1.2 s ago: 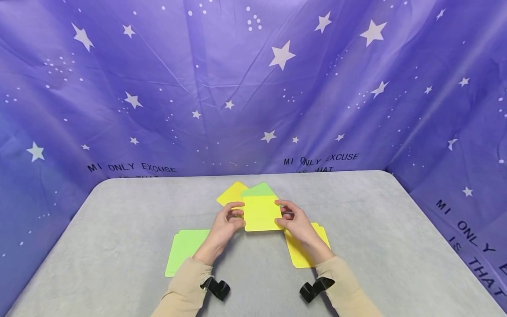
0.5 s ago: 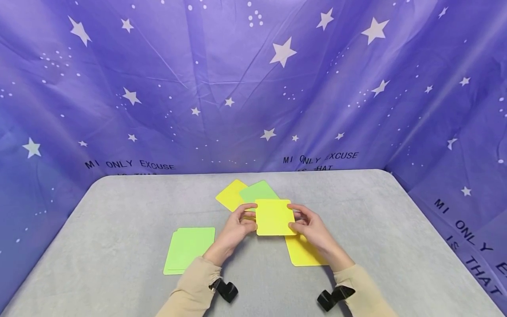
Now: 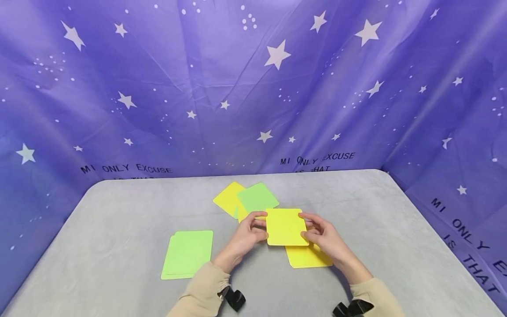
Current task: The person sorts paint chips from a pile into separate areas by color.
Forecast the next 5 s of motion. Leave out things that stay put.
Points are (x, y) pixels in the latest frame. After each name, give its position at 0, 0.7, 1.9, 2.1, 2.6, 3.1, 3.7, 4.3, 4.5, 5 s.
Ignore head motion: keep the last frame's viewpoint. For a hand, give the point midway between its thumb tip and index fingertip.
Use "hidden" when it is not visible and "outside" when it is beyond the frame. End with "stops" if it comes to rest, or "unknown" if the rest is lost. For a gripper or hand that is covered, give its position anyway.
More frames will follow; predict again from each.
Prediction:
yellow paint chip: (287, 226) (304, 238) (301, 242) stops
left hand: (271, 227) (288, 240) (274, 235) (268, 230) (255, 221) (247, 213) (249, 209) stops
right hand: (304, 225) (321, 235) (318, 230) (313, 226) (300, 213) (285, 202) (275, 195) (277, 198) stops

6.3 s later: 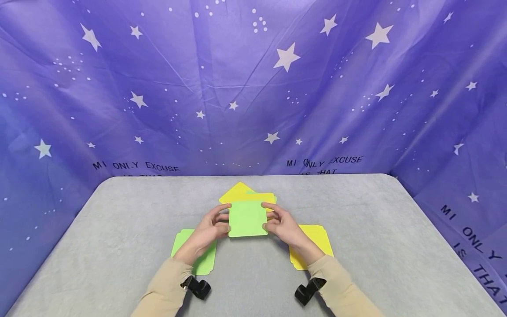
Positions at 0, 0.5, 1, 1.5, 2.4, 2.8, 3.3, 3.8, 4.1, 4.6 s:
green paint chip: (248, 218) (236, 223) (223, 229) (207, 237) (194, 248) (193, 249) (200, 250) stops
left hand: (234, 218) (221, 222) (208, 228) (192, 237) (175, 240) (173, 241) (186, 235) (204, 228) (218, 225) (234, 218)
right hand: (266, 217) (255, 221) (242, 228) (226, 237) (216, 246) (218, 247) (231, 239) (249, 229) (260, 221) (275, 212)

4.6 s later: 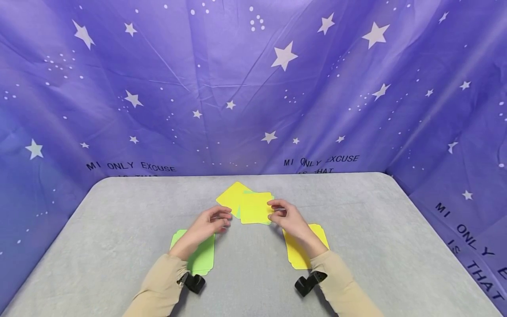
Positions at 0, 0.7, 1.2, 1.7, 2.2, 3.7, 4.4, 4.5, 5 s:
yellow paint chip: (257, 208) (256, 207) (256, 209) (256, 211) (256, 213) (279, 226) (296, 234) (299, 235) (306, 242)
left hand: (232, 218) (241, 212) (242, 212) (242, 213) (242, 213) (264, 223) (281, 233) (283, 235) (290, 241)
right hand: (272, 211) (275, 208) (276, 209) (275, 209) (275, 210) (299, 223) (317, 231) (319, 232) (327, 238)

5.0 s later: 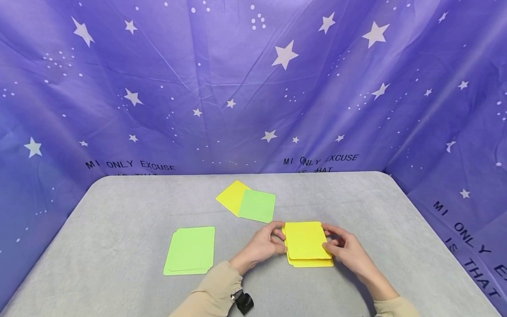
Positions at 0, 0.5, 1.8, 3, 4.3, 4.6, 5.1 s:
green paint chip: (257, 205) (257, 205) (257, 206) (255, 206) (252, 216) (248, 218) (236, 221)
left hand: (290, 239) (281, 236) (247, 205) (246, 201) (236, 214) (232, 217) (221, 219)
right hand: (327, 237) (324, 233) (284, 209) (276, 204) (272, 213) (269, 215) (259, 217)

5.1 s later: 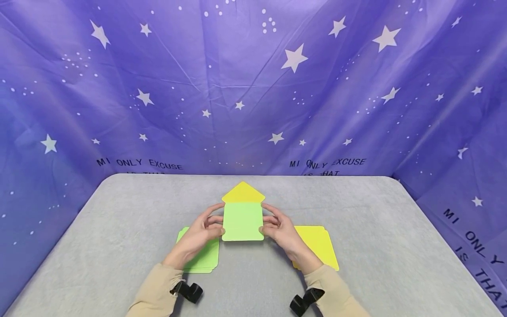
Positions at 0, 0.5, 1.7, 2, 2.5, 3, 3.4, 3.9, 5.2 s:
green paint chip: (242, 221) (231, 229) (203, 242) (200, 245) (196, 249) (205, 249) stops
left hand: (227, 219) (214, 227) (185, 239) (182, 240) (176, 236) (182, 234) (189, 229) (205, 225) (232, 207)
right hand: (264, 218) (252, 227) (225, 239) (223, 241) (221, 244) (231, 238) (242, 227) (255, 216) (259, 192)

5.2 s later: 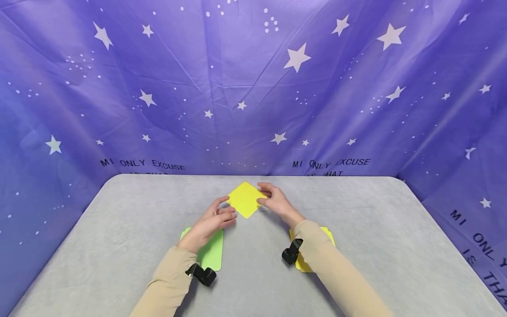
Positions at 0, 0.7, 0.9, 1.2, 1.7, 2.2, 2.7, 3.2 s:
yellow paint chip: (246, 200) (251, 204) (254, 205) (257, 208) (262, 213) (268, 217) (280, 226) (296, 233)
left hand: (235, 207) (234, 208) (235, 208) (239, 210) (245, 214) (251, 216) (264, 222) (280, 230)
right hand: (262, 193) (268, 198) (272, 200) (275, 204) (283, 209) (289, 214) (303, 223) (319, 229)

